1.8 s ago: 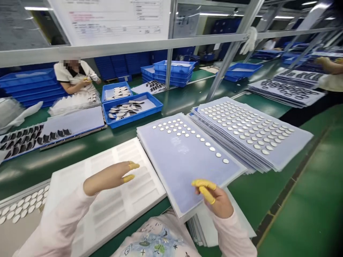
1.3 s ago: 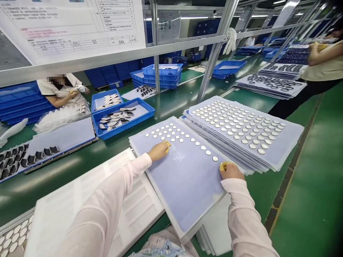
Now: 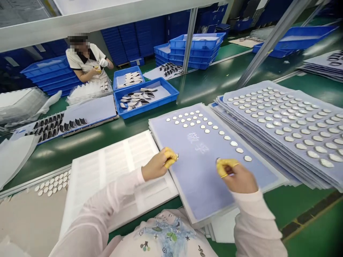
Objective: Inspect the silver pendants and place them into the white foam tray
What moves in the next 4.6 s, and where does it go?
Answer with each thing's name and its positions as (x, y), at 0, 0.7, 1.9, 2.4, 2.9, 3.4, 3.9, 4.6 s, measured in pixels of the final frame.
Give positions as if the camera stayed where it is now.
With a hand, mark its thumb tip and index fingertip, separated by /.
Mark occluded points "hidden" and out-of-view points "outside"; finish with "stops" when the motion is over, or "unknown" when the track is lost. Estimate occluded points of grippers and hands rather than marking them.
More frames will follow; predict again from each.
round silver pendant with white back: (218, 161) (142, 184) (142, 179) (144, 180) (141, 183) (139, 184) (143, 187) (139, 184)
round silver pendant with white back: (177, 156) (145, 185) (144, 182) (146, 183) (143, 185) (142, 186) (145, 189) (143, 186)
left hand: (174, 158)/(174, 163) (138, 190)/(140, 190) (142, 188)/(136, 181) (142, 189)/(138, 184) (142, 189)/(142, 178) (141, 190)/(139, 177) (141, 189)/(145, 179) (141, 191)/(140, 181)
right hand: (218, 165)/(217, 165) (146, 189)/(142, 192) (150, 176)/(148, 180) (143, 186)/(140, 180) (144, 186)/(137, 176) (150, 179)/(142, 172) (141, 182)/(145, 191) (139, 190)/(137, 180)

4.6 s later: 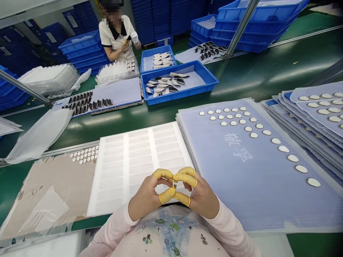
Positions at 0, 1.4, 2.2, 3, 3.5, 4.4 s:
round silver pendant with white back: (176, 184) (178, 196) (189, 196) (185, 205) (183, 186) (182, 196)
round silver pendant with white back: (174, 184) (168, 188) (166, 185) (166, 185) (166, 187) hidden
left hand: (174, 190)/(173, 179) (164, 187)/(170, 179) (163, 185)/(166, 178) (163, 187)/(165, 179) (169, 191)/(168, 185) (166, 192)/(170, 195)
right hand: (173, 189)/(173, 179) (176, 209)/(167, 183) (187, 206)/(186, 186) (183, 214)/(181, 195) (181, 193)/(178, 180) (181, 203)/(178, 189)

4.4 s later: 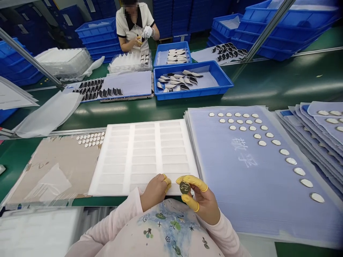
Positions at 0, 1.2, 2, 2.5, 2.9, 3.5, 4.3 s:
round silver pendant with white back: (185, 188) (179, 187) (178, 186) (177, 186) (179, 182) (186, 181) (185, 184)
left hand: (166, 185)/(168, 188) (176, 183)/(174, 191) (175, 176)/(170, 188) (174, 177)/(170, 188) (170, 172)/(170, 182) (165, 188)/(168, 189) (159, 191)/(166, 192)
right hand: (182, 194)/(181, 181) (178, 195)/(178, 180) (178, 194)/(177, 179) (178, 194)/(176, 179) (178, 190)/(179, 176) (184, 187)/(185, 175) (182, 190)/(185, 176)

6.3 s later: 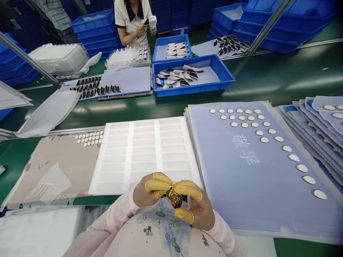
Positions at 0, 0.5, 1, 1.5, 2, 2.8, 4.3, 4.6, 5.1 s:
round silver pendant with white back: (177, 200) (181, 183) (180, 187) (175, 185) stops
round silver pendant with white back: (320, 194) (320, 194) (320, 194) (320, 194) (320, 194) (320, 194) (320, 197) (321, 197) (278, 196)
round silver pendant with white back: (234, 124) (234, 124) (234, 124) (234, 124) (234, 124) (234, 124) hidden hidden (235, 187)
left hand: (165, 193)/(171, 189) (166, 183)/(170, 184) stops
right hand: (178, 212)/(176, 192) (179, 188)/(178, 179) (182, 188)/(181, 188) (178, 188)/(177, 189) (179, 190)/(175, 190) (177, 194)/(173, 189) (305, 189)/(310, 195) (312, 194)/(310, 196) (272, 198)/(268, 196)

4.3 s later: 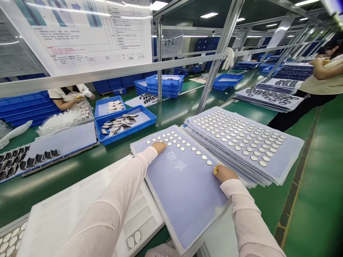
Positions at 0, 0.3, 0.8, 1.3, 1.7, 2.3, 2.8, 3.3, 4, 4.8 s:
round silver pendant with white back: (215, 171) (215, 171) (180, 186) (127, 223) (125, 215) (120, 218) (119, 220) stops
round silver pendant with white back: hidden hidden (151, 195) (131, 222) (129, 217) (127, 220) (126, 223) stops
right hand: (212, 170)/(216, 172) (215, 171)/(215, 173) (186, 189)/(185, 189) (136, 227)/(135, 235) (133, 221)/(132, 228) (134, 218)/(131, 222) (122, 228)/(124, 224) (127, 226)/(118, 214) (133, 213)/(128, 211) (127, 214)/(132, 231)

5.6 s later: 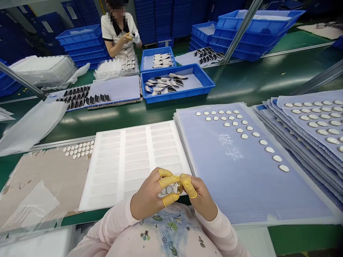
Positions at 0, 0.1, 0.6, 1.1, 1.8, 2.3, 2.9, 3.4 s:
round silver pendant with white back: (178, 188) (179, 187) (177, 187) (175, 187) (180, 188) (180, 193) (178, 179) (182, 186)
round silver pendant with white back: (176, 188) (176, 187) (175, 187) (173, 187) (169, 188) (166, 192) (170, 181) (178, 187)
left hand: (177, 191)/(183, 180) (177, 190)/(183, 180) (175, 193)/(183, 186) (169, 188)/(171, 181) (166, 193)/(170, 182) (157, 199)/(166, 185) (171, 188)/(171, 180) (175, 191)/(175, 192)
right hand: (182, 179)/(181, 194) (180, 182)/(181, 195) (173, 191)/(174, 193) (173, 193)/(172, 180) (182, 199)/(179, 181) (182, 206)/(177, 185) (178, 185)/(175, 175) (188, 186)/(185, 189)

